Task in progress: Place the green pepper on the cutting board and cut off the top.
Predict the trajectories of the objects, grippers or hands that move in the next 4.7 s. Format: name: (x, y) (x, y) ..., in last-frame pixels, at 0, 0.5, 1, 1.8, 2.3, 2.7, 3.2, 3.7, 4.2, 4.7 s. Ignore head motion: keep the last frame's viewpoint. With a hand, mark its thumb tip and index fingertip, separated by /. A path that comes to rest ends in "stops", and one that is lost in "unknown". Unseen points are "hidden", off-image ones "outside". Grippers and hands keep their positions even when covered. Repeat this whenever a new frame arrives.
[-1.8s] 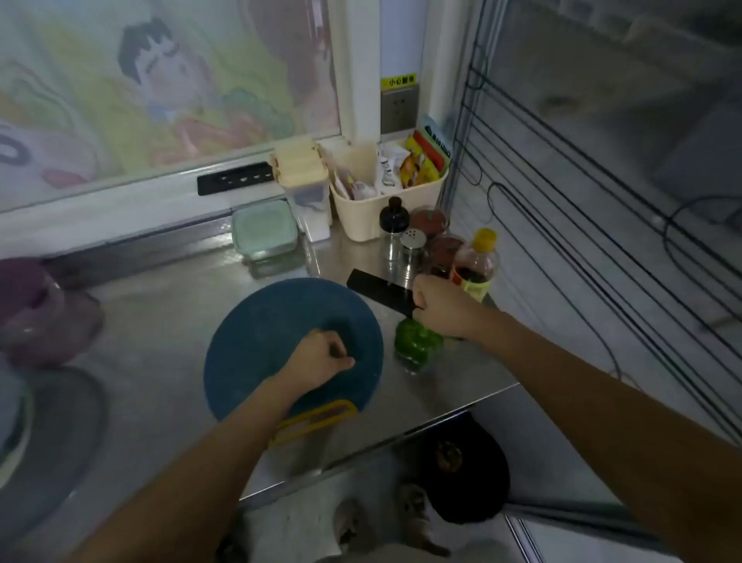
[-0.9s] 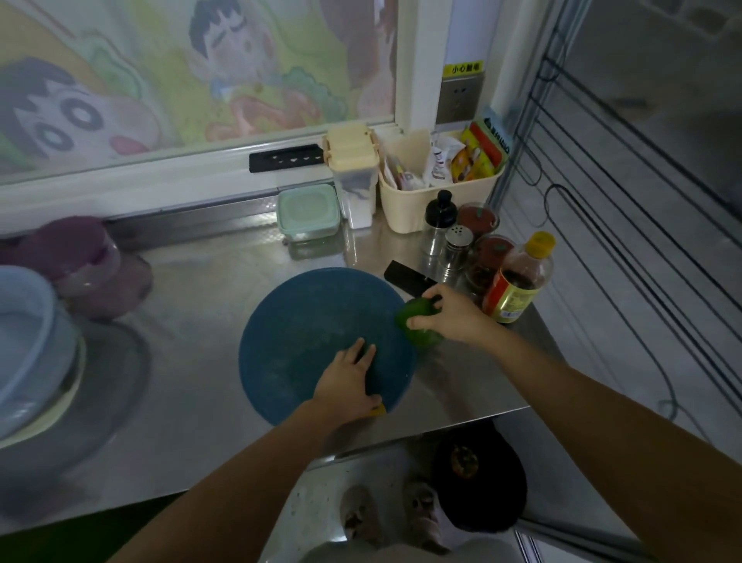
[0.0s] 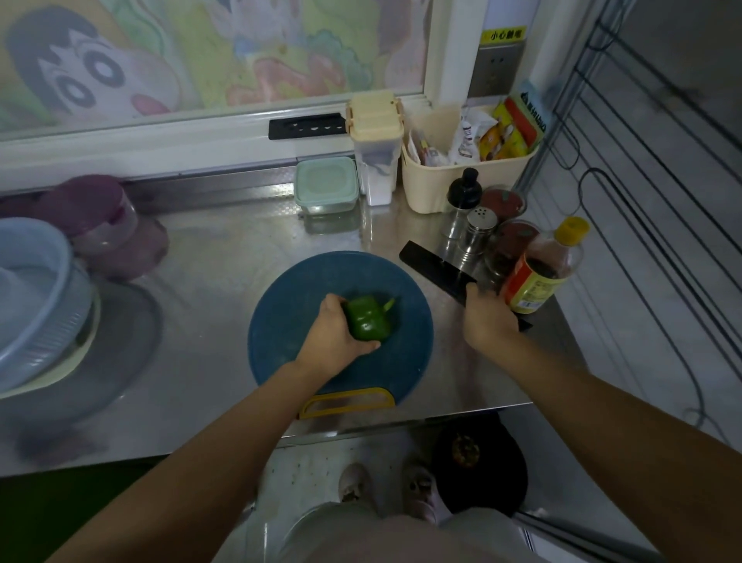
black kitchen knife: (457, 283) (446, 283) (391, 283) (350, 306) (348, 304) (353, 300) (370, 297) (383, 298) (391, 293) (392, 293)
green bell pepper: (366, 318) (354, 337) (355, 332) (359, 337) (365, 337) (367, 337) (380, 339) (386, 339) (383, 333) (392, 339)
left hand: (379, 343)/(349, 298) (365, 365)/(343, 312) (377, 356)/(338, 309) (383, 362)/(352, 314) (372, 347)/(350, 317) (382, 366)/(356, 320) (397, 360)/(371, 320) (381, 355)/(371, 337) (396, 364)/(378, 318) (402, 370)/(382, 318)
right hand: (475, 317)/(472, 287) (460, 306)/(465, 282) (402, 303)/(412, 306) (371, 336)/(379, 338) (371, 339)/(379, 337) (378, 339)/(386, 339) (392, 338)/(398, 338) (398, 340)/(403, 339) (404, 323)/(409, 332) (406, 325)/(412, 330)

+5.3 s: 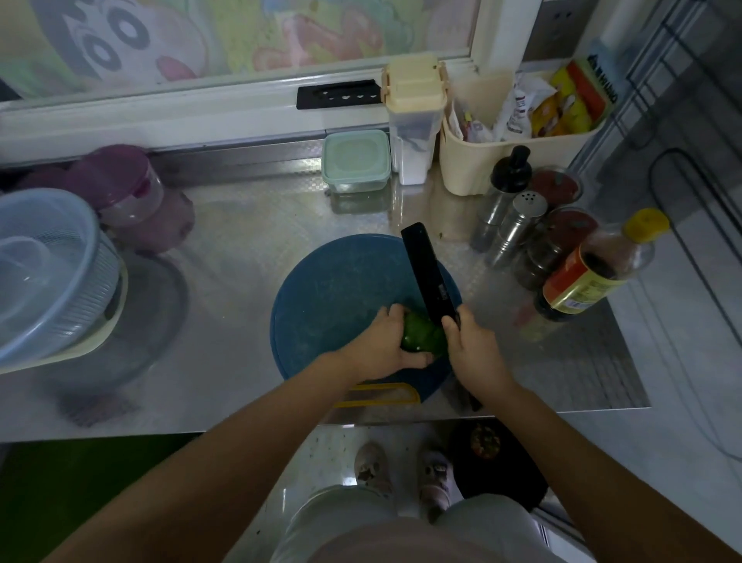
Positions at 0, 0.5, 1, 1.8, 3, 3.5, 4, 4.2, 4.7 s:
black kitchen knife: (438, 297) (412, 286) (425, 282) (422, 286) (421, 275) (424, 280) (440, 284) (450, 285) (464, 294)
green bell pepper: (422, 333) (413, 325) (420, 325) (426, 328) (414, 318) (420, 322) (431, 328) (433, 331) (439, 331)
left hand: (433, 359)/(411, 314) (424, 353)/(401, 300) (433, 355)/(402, 307) (446, 354)/(413, 311) (430, 353)/(408, 284) (441, 352)/(409, 289) (441, 364)/(419, 302) (444, 365)/(420, 305) (440, 360)/(425, 307)
right hand: (444, 317)/(446, 321) (425, 307)/(432, 311) (432, 307)/(439, 313) (433, 308)/(442, 312) (430, 302)/(437, 302) (432, 302)/(439, 302) (445, 308)/(450, 313) (452, 310)/(454, 317) (466, 311)/(466, 319)

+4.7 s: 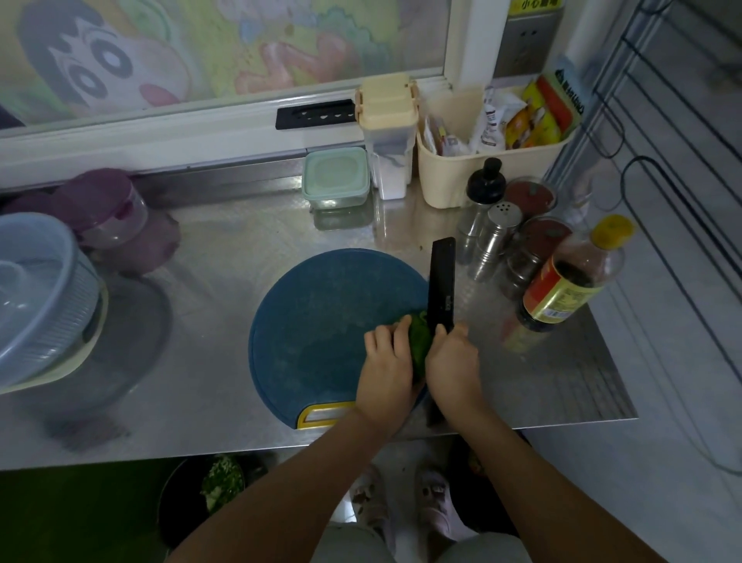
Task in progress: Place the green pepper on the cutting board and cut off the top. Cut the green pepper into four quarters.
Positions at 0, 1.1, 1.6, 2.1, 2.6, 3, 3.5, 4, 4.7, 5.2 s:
black kitchen knife: (441, 305) (436, 278) stops
green bell pepper: (419, 344) (372, 337) (368, 338) (387, 334) (384, 332) (388, 330) (372, 325) (372, 325) (372, 325) (383, 334)
small green pepper stem: hidden (417, 311) (422, 323) (427, 335) (429, 330) (431, 329) (580, 456) hidden hidden hidden
left hand: (420, 374)/(402, 320) (374, 370)/(365, 303) (372, 364)/(356, 308) (382, 367)/(374, 308) (370, 366)/(367, 315) (369, 360)/(370, 312) (488, 466)/(514, 407) (493, 456)/(523, 410) (447, 339)/(453, 311) (376, 330)/(357, 342)
right hand: (443, 323)/(445, 331) (442, 294)/(453, 281) (417, 337)/(400, 308) (433, 338)/(431, 337) (431, 339)/(432, 335) (428, 332)/(441, 346) (583, 460)/(587, 468) (607, 498)/(614, 492) (517, 320)/(521, 310) (470, 308)/(461, 285)

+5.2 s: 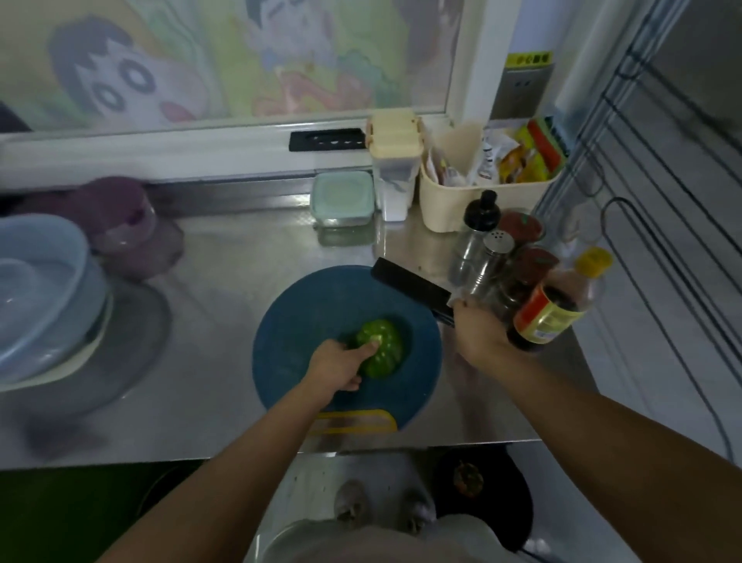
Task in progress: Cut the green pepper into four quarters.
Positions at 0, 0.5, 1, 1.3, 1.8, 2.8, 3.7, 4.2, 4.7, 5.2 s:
black kitchen knife: (436, 297) (407, 312) (401, 349) (392, 346) (392, 345) (403, 354) (393, 353) (389, 348) (390, 351) (380, 339)
left hand: (377, 343)/(357, 354) (382, 346)/(367, 369) (383, 347)/(370, 366) (383, 349)/(370, 364) (383, 349)/(369, 363) (384, 352)/(374, 360) (370, 342)/(363, 340) (370, 337)/(361, 337) (370, 339)/(359, 335) (366, 332)/(358, 332)
right hand: (464, 326)/(456, 304) (420, 317)/(431, 333) (416, 357)/(432, 378) (408, 363)/(426, 366) (405, 358)/(422, 364) (417, 376)/(426, 370) (408, 375)/(421, 377) (410, 400)/(411, 367) (402, 377)/(418, 376) (388, 360)/(405, 368)

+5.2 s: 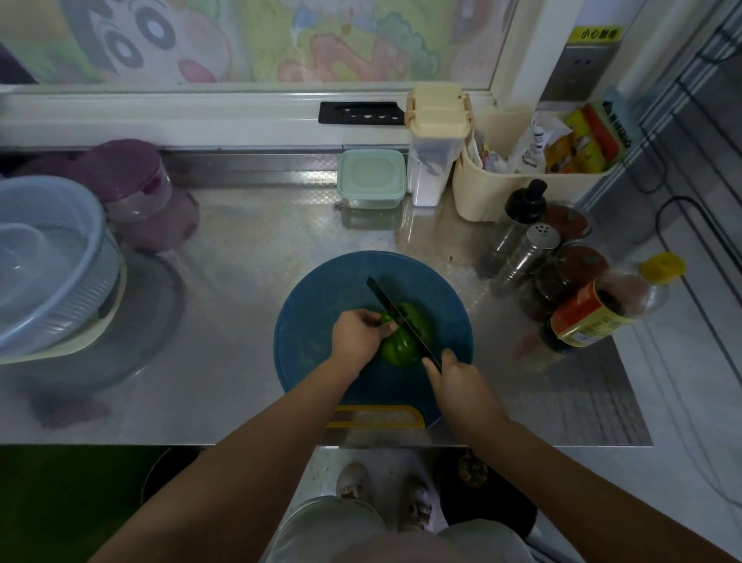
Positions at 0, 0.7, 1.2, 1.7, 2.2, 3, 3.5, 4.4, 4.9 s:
black kitchen knife: (413, 333) (430, 355) (417, 331) (423, 345) (408, 333) (393, 368) (384, 360) (393, 292) (469, 310)
green bell pepper: (405, 335) (405, 338) (406, 354) (405, 359) (374, 357) (373, 356) (367, 362) (345, 326) (343, 326)
green pepper piece: hidden hidden (429, 309) (429, 309) (429, 309) (429, 309) (429, 309) (429, 309) (444, 292)
left hand: (396, 324)/(387, 323) (398, 327)/(387, 325) (406, 329)/(391, 325) (400, 346)/(394, 323) (373, 361)/(354, 330) (384, 376)/(360, 340) (382, 375)/(358, 346) (369, 345)/(339, 307) (436, 315)/(425, 275)
right hand: (422, 357)/(438, 365) (442, 383)/(452, 378) (427, 354)/(441, 366) (438, 362)/(450, 376) (424, 348)/(441, 372) (408, 396)/(420, 390) (396, 376)/(412, 383) (410, 310)/(417, 338) (480, 329)/(477, 349)

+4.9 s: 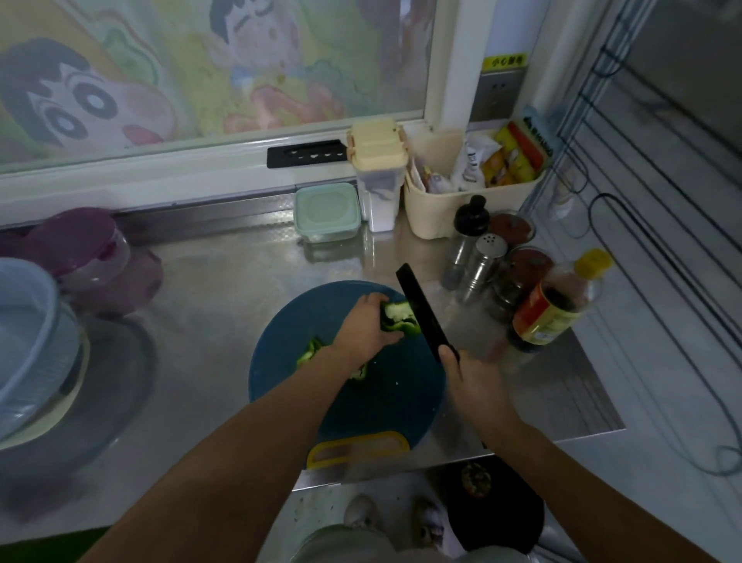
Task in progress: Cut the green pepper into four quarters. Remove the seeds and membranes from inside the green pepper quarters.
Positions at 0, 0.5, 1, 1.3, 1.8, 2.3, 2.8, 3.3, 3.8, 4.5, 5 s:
black kitchen knife: (431, 327) (427, 359) (420, 365) (415, 358) (407, 345) (447, 324) (469, 341) (479, 346) stops
green pepper piece: (400, 317) (405, 359) (400, 361) (395, 355) (397, 361) (389, 367) (392, 368) (461, 410) (597, 467) (663, 509) (645, 481)
green pepper piece: hidden hidden (423, 355) (421, 350) (414, 341) stops
pale pepper membrane: hidden hidden hidden hidden hidden hidden hidden hidden hidden (635, 493) (677, 510)
left hand: (403, 336)/(388, 298) (416, 380)/(390, 344) (413, 378)/(387, 341) (410, 373)/(386, 340) (406, 379)/(391, 346) (397, 383)/(380, 335) (396, 385)/(382, 335) (436, 418)/(455, 376) (569, 417)/(551, 422) (623, 438)/(612, 483) (601, 416)/(606, 476)
right hand: (445, 345)/(447, 363) (438, 397)/(445, 388) (435, 396)/(439, 403) (427, 388)/(436, 400) (417, 362)/(428, 384) (456, 342)/(465, 355) (473, 361)/(491, 347) (450, 400)/(427, 359) (531, 445)/(548, 423) (617, 508)/(616, 503) (638, 497)/(656, 498)

